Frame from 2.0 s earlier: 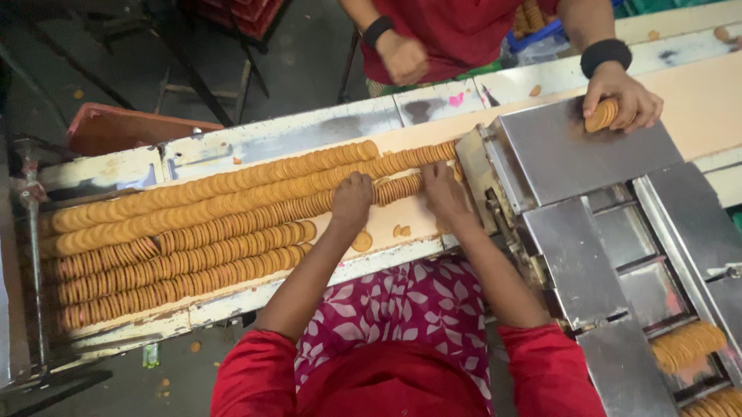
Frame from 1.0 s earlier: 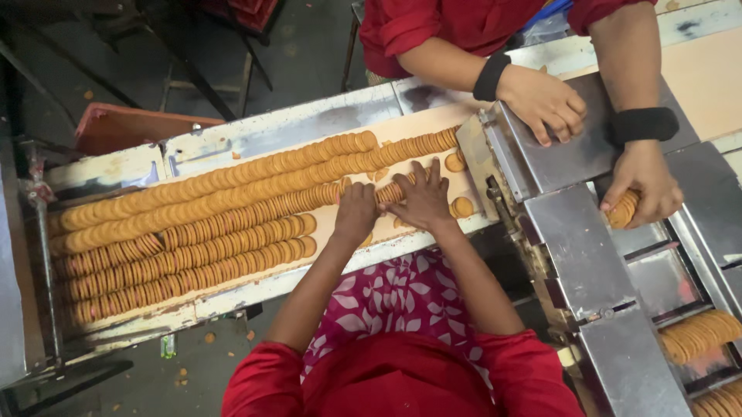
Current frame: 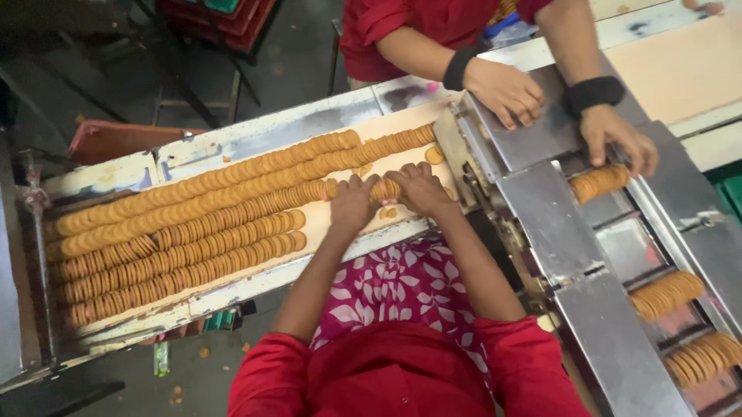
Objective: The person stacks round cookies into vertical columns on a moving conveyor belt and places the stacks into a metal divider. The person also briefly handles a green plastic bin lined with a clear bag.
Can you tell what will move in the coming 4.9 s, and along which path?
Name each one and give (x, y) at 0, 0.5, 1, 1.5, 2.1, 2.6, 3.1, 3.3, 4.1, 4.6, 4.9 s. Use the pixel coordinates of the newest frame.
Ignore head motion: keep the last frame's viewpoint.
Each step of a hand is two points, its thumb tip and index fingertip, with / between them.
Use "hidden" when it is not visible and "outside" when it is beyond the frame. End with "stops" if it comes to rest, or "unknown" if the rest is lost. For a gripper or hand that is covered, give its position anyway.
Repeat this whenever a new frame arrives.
stack of round cookies: (369, 192) (505, 196) (629, 208) (716, 309) outside outside hidden hidden hidden hidden hidden
stack of round cookies: (408, 184) (614, 182) (629, 253) hidden hidden hidden hidden hidden hidden hidden hidden
small bunch of round cookies: hidden (333, 223) (333, 223) (333, 223) (333, 223) (333, 223) (333, 223) (333, 223) (354, 222) (342, 262) (324, 262)
left hand: (384, 205)/(376, 175) (521, 218)/(515, 176) (648, 228)/(635, 194) (719, 280)/(731, 274) outside (555, 348)/(569, 338) (452, 315)/(460, 303) (422, 315)/(429, 303) (357, 227)/(352, 208) (336, 247)/(344, 243) (318, 253)/(326, 240)
right hand: (398, 200)/(385, 175) (591, 206)/(608, 161) (620, 273)/(625, 234) (670, 348)/outside outside outside unknown

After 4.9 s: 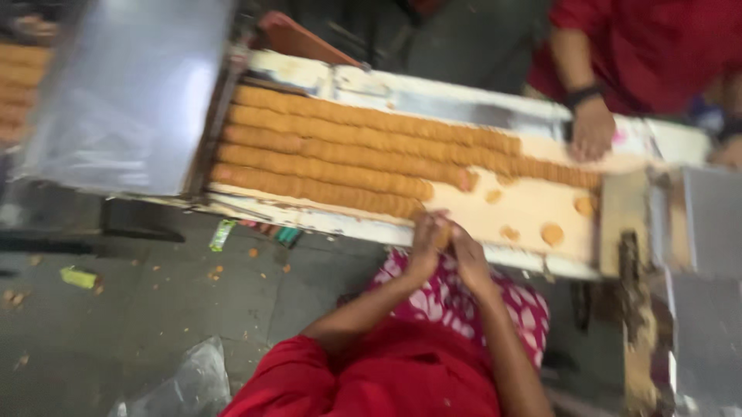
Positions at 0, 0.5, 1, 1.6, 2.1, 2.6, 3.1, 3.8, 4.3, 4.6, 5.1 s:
small bunch of round cookies: (442, 235) (439, 224) (437, 213) (448, 195) (461, 187) (438, 210) stops
left hand: (438, 224)/(446, 218) (425, 239)/(427, 220) (306, 267)/(289, 258) outside outside (212, 411)/outside (293, 337)/(251, 334) (303, 396)/(287, 375) (314, 398)/(314, 398) outside outside
right hand: (455, 232)/(446, 222) (444, 229)/(447, 215) (445, 210)/(446, 201) (461, 198)/(468, 188) (480, 197)/(479, 184) (447, 189)/(451, 167) (165, 293)/(121, 269) (251, 252)/(235, 233) (254, 256)/(246, 232) (258, 291)/(251, 261) (255, 280)/(245, 254)

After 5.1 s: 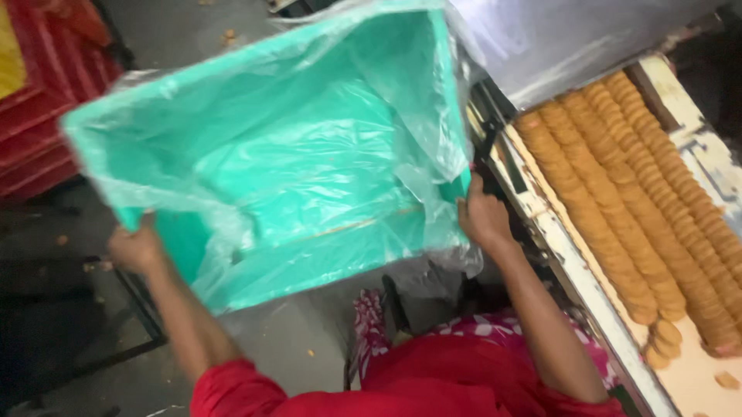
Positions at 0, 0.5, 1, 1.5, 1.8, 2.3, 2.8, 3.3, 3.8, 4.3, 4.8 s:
green plastic bin with clear liner: (284, 162) (296, 160) (292, 169) (426, 185) stops
stack of round cookies: hidden hidden hidden hidden hidden (627, 274) (624, 267) (661, 335) (681, 351) outside outside
stack of round cookies: hidden hidden hidden hidden hidden (684, 354) (664, 335) (712, 410) outside outside outside
left hand: (153, 201)/(143, 206) (195, 207)/(144, 203) (425, 217)/(423, 205) (455, 257)/(448, 243) (626, 337)/(659, 328) (641, 342)/(658, 337) (596, 245)/(626, 244) (630, 349)/(675, 344) (641, 351)/(680, 337) outside outside
right hand: (460, 196)/(478, 169) (474, 218)/(490, 186) (456, 231)/(450, 209) (523, 311)/(533, 292) (623, 361)/(685, 371) (631, 363)/(670, 353) (612, 343)/(656, 341) (627, 359)/(677, 358) (669, 387)/(714, 389) outside outside

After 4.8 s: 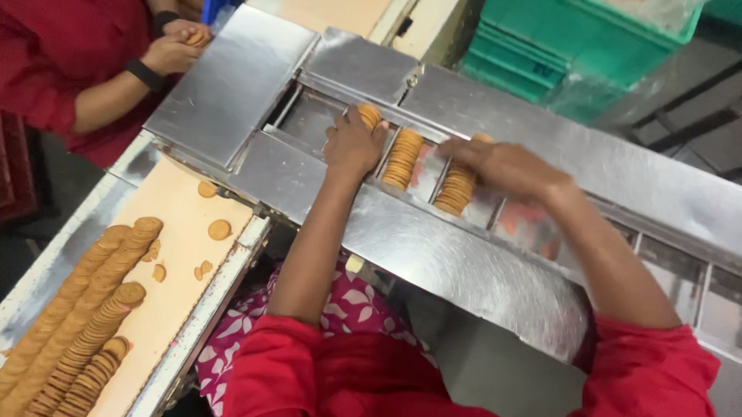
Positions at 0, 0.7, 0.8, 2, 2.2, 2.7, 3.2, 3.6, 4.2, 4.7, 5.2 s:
stack of round cookies: (364, 120) (423, 165) (423, 165) hidden hidden hidden hidden hidden hidden hidden hidden
stack of round cookies: (460, 180) (543, 222) (543, 222) hidden hidden hidden hidden hidden hidden hidden hidden
stack of round cookies: outside outside outside outside outside (68, 405) (76, 402) (89, 371) (368, 132) (394, 165) hidden
stack of round cookies: (58, 384) (58, 384) (58, 384) (58, 384) (58, 390) (101, 365) (128, 339) (142, 302) (416, 185) (449, 205) hidden
left hand: (386, 128)/(353, 106) (274, 283)/(253, 259) (256, 296)/(236, 273) (137, 330)/(83, 329) (114, 371)/(67, 364) (95, 411)/(80, 388) (152, 359)/(117, 351) (148, 338)/(115, 324) (391, 135)/(370, 118) (328, 254)/(314, 219) (193, 374)/(173, 357)
right hand: (480, 186)/(438, 149) (587, 206)/(588, 179) (621, 212)/(624, 194) (150, 327)/(148, 317) (141, 355)/(118, 335) (164, 338)/(133, 323) (159, 350)/(130, 334) (170, 301)/(136, 277) (429, 195)/(404, 169) (424, 168)/(400, 135) (240, 229)/(236, 215)

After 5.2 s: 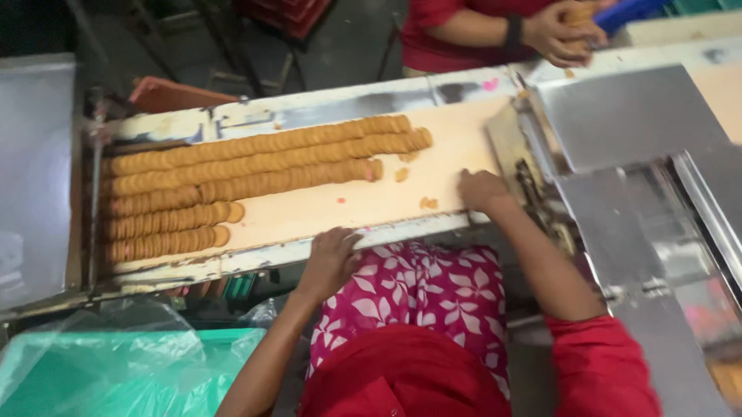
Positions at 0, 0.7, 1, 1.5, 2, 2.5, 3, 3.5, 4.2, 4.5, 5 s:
stack of round cookies: (290, 178) (298, 179) (284, 199) (277, 202) (303, 203) (730, 213) outside outside outside outside hidden
stack of round cookies: (350, 170) (347, 171) (338, 186) (331, 189) (644, 157) outside outside outside outside outside hidden
single round cookie: hidden hidden hidden hidden hidden hidden hidden (568, 274) (519, 271) (527, 284) (535, 316)
left hand: (356, 258)/(357, 235) (276, 188)/(277, 164) (312, 212)/(304, 182) (308, 216)/(297, 191) (306, 212)/(292, 187) (623, 208)/(625, 170) (655, 244)/(704, 208) (580, 257)/(583, 240) (525, 254)/(528, 250) (533, 270)/(536, 265) (533, 300)/(539, 296)
right hand: (462, 188)/(464, 175) (374, 174)/(360, 155) (335, 209)/(327, 178) (322, 213)/(321, 184) (590, 168)/(617, 126) (670, 277)/(666, 238) outside outside outside outside outside

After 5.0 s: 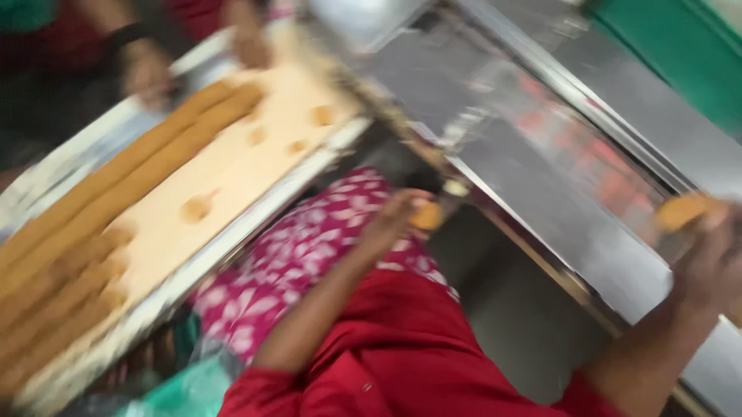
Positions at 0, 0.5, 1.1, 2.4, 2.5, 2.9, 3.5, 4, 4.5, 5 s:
single round cookie: (425, 215) (319, 227) (318, 213) hidden hidden hidden hidden hidden hidden hidden
stack of round cookies: hidden hidden hidden (41, 339) (41, 339) (55, 333) (109, 303) (122, 297) (135, 298) (164, 259)
stack of round cookies: hidden hidden hidden hidden hidden (124, 290) (155, 268) (169, 259) (180, 256) (328, 23)
left hand: (413, 204)/(424, 197) (308, 213)/(328, 207) (304, 198)/(316, 189) (142, 278)/(97, 286) (137, 275)/(100, 286) (109, 318)/(69, 309) (105, 320)/(94, 304) (161, 296)/(127, 276) (175, 289)/(146, 271) (187, 261)/(160, 246)
right hand: (700, 217)/(680, 211) (308, 227)/(308, 214) (307, 225)/(302, 200) (207, 222)/(208, 194) (197, 234)/(200, 209) (151, 264)/(152, 259) (174, 271)/(150, 244) (176, 279)/(141, 259) (184, 281)/(155, 262) (336, 63)/(320, 4)

